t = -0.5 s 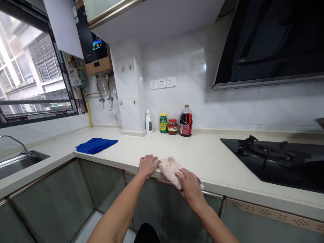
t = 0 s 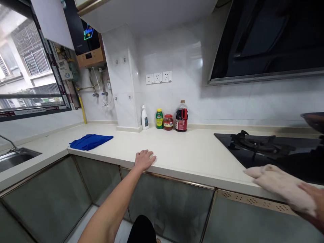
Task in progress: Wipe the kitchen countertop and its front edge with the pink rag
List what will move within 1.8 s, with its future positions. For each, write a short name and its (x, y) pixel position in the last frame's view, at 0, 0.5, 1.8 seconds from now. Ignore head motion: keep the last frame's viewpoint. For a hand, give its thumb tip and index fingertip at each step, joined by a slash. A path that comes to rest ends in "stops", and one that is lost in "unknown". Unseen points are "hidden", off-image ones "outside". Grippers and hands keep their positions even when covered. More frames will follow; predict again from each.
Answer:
pink rag: (198, 172) (229, 178) (191, 172)

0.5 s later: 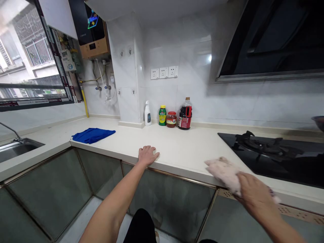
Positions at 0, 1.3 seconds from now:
pink rag: (230, 176) (193, 169)
right hand: (238, 188)/(233, 177) (194, 177)/(191, 170)

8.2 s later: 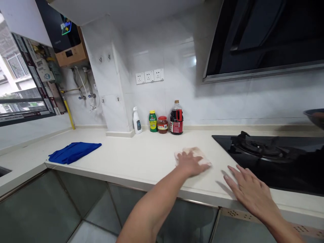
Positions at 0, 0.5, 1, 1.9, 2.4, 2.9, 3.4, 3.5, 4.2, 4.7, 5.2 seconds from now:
pink rag: (194, 157) (162, 169) (149, 167) (141, 172) (141, 144) (207, 145) (136, 166) (151, 158) (211, 145) (258, 190) (264, 172)
left hand: (211, 168)/(201, 159) (168, 177)/(164, 170) (160, 172)/(155, 165) (127, 161)/(128, 155) (126, 160)/(128, 159) (130, 161)/(130, 160) (127, 159)/(129, 160) (127, 159)/(128, 160) (128, 158)/(127, 159) (129, 160)/(128, 159) (129, 161)/(127, 159)

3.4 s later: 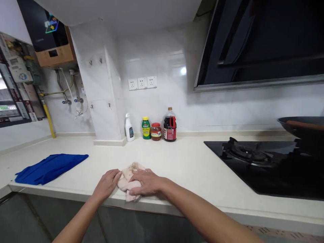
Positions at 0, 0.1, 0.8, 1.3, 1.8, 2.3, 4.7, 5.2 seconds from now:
pink rag: (132, 180) (148, 169) (206, 152) (261, 200) (260, 178) (203, 159) hidden outside
right hand: (129, 195)/(128, 182) (145, 179)/(144, 170) (199, 154)/(203, 153) (267, 210)/(259, 199) (250, 177)/(251, 169) (193, 159)/(194, 154) unknown

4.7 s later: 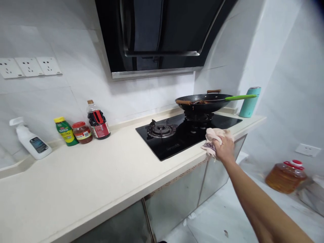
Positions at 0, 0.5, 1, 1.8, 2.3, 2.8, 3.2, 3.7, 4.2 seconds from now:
pink rag: hidden (193, 165) (126, 214) outside (106, 237) (182, 191) (124, 208) outside hidden

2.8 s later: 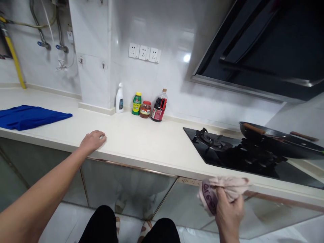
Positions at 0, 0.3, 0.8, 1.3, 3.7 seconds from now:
pink rag: (222, 191) (173, 169) (139, 165) hidden (81, 154)
left hand: (105, 138)/(104, 138) (105, 137)/(104, 138) (143, 169)/(148, 154) unknown
right hand: (215, 186)/(223, 189) (168, 164)/(174, 158) (145, 172)/(139, 158) (190, 176)/(189, 161) (188, 175)/(187, 162)

